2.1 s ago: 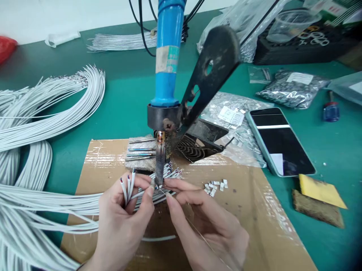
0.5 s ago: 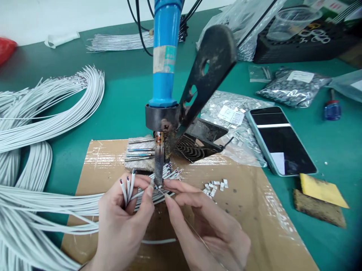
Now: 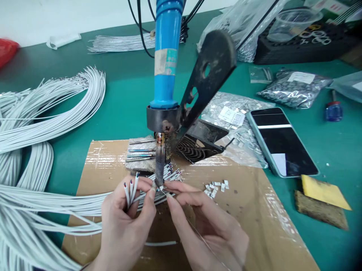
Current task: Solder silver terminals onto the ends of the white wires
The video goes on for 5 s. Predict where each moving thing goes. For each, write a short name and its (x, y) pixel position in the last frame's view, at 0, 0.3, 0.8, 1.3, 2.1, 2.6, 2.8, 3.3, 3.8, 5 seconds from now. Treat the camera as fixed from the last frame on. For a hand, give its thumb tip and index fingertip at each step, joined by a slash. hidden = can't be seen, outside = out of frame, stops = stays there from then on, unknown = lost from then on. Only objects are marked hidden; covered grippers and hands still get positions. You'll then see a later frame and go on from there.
small bunch of white wires: (130, 196) (131, 196) (131, 196) (129, 196) (130, 196) (130, 196) (129, 197) (130, 197) (130, 199) (138, 227)
thin solder wire: (196, 230) (195, 229) (194, 229) (194, 229) (194, 229) (193, 231) (193, 232) (193, 233) (192, 234) (201, 239)
small silver terminal: (161, 188) (161, 188) (161, 188) (161, 188) (161, 189) (161, 189) (161, 190) (161, 189) (161, 189) (163, 209)
left hand: (150, 189)/(152, 194) (151, 190)/(152, 197) (150, 189)/(155, 197) (150, 190)/(154, 197) (148, 190)/(154, 199) (149, 189)/(156, 198) (149, 189)/(156, 199) (151, 190)/(158, 199) (151, 190)/(156, 199) (156, 210)/(153, 222)
right hand: (171, 196)/(171, 209) (170, 197)/(171, 207) (171, 196)/(171, 207) (169, 197)/(169, 207) (170, 196)/(168, 206) (170, 197)/(167, 205) (169, 196)/(165, 204) (169, 197)/(166, 205) (168, 195)/(165, 202) (167, 199)/(167, 217)

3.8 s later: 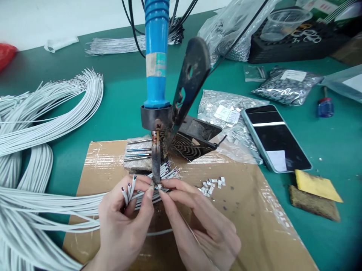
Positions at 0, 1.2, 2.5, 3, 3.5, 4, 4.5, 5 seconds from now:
small bunch of white wires: (128, 197) (137, 224) (124, 214) (130, 197) stops
thin solder wire: (188, 228) (197, 234) (210, 242) (201, 229) (214, 240) (196, 224) (196, 228) (197, 229)
small silver terminal: (159, 187) (160, 206) (155, 202) (158, 187) stops
left hand: (149, 188)/(154, 196) (154, 208)/(151, 220) (144, 200)/(142, 209) (146, 187)/(148, 194) (147, 187)/(148, 195) (149, 184)/(150, 191) stops
right hand: (166, 193)/(162, 199) (165, 197)/(165, 214) (194, 206)/(182, 193) (185, 201)/(186, 214) (205, 188)/(211, 198) (179, 199)/(180, 218) stops

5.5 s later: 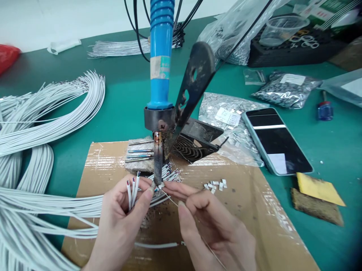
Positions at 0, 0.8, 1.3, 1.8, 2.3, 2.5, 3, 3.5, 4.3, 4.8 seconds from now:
small bunch of white wires: (132, 196) (132, 196) (133, 195) (132, 195) (132, 194) (132, 195) (138, 224) (138, 269) outside outside
thin solder wire: (199, 232) (199, 232) (199, 231) (198, 231) (199, 231) (199, 231) (202, 236) outside outside outside
small silver terminal: (161, 186) (161, 186) (160, 186) (160, 186) (160, 187) (160, 187) (164, 207) (163, 243) (164, 254) (164, 250)
left hand: (151, 185)/(152, 193) (151, 185)/(152, 193) (152, 187)/(153, 192) (153, 185)/(154, 192) (152, 184)/(151, 191) (153, 186)/(153, 193) (154, 206)/(152, 225) (167, 252)/(153, 267) (165, 263)/outside (168, 263)/outside
right hand: (180, 200)/(180, 221) (180, 201)/(181, 221) (179, 199)/(182, 219) (177, 200)/(181, 219) (179, 200)/(183, 221) (180, 200)/(183, 222) (175, 197)/(169, 214) (166, 225)/(169, 255) (166, 235)/(170, 264) (164, 234)/(168, 259)

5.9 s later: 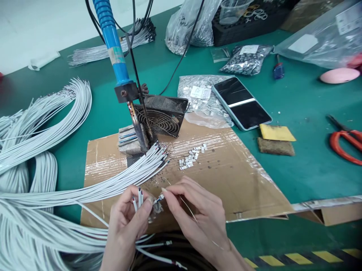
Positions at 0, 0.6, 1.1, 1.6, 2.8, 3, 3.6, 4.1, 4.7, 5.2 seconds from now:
small bunch of white wires: (138, 202) (136, 202) (134, 189) (141, 205) (142, 207) (144, 209) (141, 216) (143, 216) (133, 219) (129, 218)
thin solder wire: (191, 212) (193, 212) (208, 196) (184, 202) (189, 205) (190, 205) (198, 211) (199, 213) (190, 215) (202, 208)
small silver terminal: (161, 197) (161, 195) (168, 190) hidden hidden hidden hidden hidden hidden hidden
left hand: (151, 194)/(147, 204) (155, 191)/(151, 201) (144, 184)/(144, 187) (156, 196)/(151, 212) (159, 201)/(156, 217) (160, 204)/(156, 220) (158, 207)/(159, 228) (152, 208)/(156, 214) (157, 196)/(150, 210) (161, 202)/(151, 215)
right hand: (166, 188)/(165, 202) (166, 187)/(168, 203) (207, 179)/(189, 200) (152, 195)/(153, 199) (157, 199)/(151, 201) (157, 202)/(154, 203) (165, 208)/(160, 220) (166, 202)/(166, 217) (161, 200)/(157, 211) (173, 187)/(183, 207)

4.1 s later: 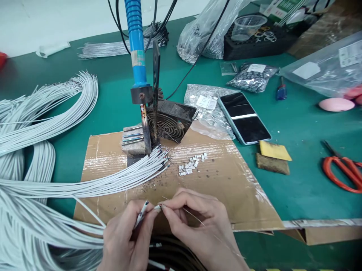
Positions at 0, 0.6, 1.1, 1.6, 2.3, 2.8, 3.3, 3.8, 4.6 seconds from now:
small bunch of white wires: (140, 216) (131, 218) (126, 217) (130, 195) (131, 195) (142, 201) (128, 198) (126, 196) (137, 200)
thin solder wire: (197, 219) (188, 221) (200, 215) (226, 203) (184, 203) (187, 203) (181, 211) (187, 200) (184, 209)
small silver terminal: hidden hidden hidden (173, 199) hidden hidden hidden (164, 200) hidden
small silver terminal: hidden hidden hidden (187, 175) (153, 187) (156, 188) (152, 190) (156, 186) (155, 189)
left hand: (149, 210)/(153, 216) (156, 198)/(148, 211) (160, 204)/(148, 217) (157, 189)/(148, 196) (153, 186)/(147, 195) (149, 195)/(153, 196) (154, 186)/(145, 198) (152, 186)/(145, 197) (157, 185)/(147, 197)
right hand: (164, 205)/(163, 220) (160, 202)/(155, 213) (173, 191)/(180, 212) (190, 172)/(188, 176) (153, 191)/(148, 192) (153, 188)/(152, 197) (156, 196)/(146, 196) (160, 187)/(154, 188) (158, 191)/(150, 193)

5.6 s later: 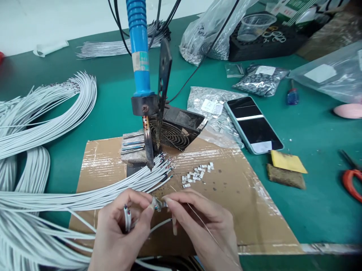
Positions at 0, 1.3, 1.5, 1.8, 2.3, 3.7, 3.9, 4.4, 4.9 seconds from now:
small bunch of white wires: (128, 220) (127, 188) (128, 184) (130, 180) stops
thin solder wire: (202, 221) (185, 198) (188, 195) (184, 198) stops
small silver terminal: (163, 203) (152, 179) (154, 174) (154, 172) stops
left hand: (160, 208)/(151, 215) (151, 182)/(144, 188) (150, 178)/(144, 185) (150, 176)/(145, 180) (145, 171)/(146, 179) stops
right hand: (167, 198)/(163, 205) (179, 180)/(181, 200) (172, 179)/(173, 191) (167, 179)/(169, 190) (170, 178)/(172, 192) (168, 179)/(170, 191) stops

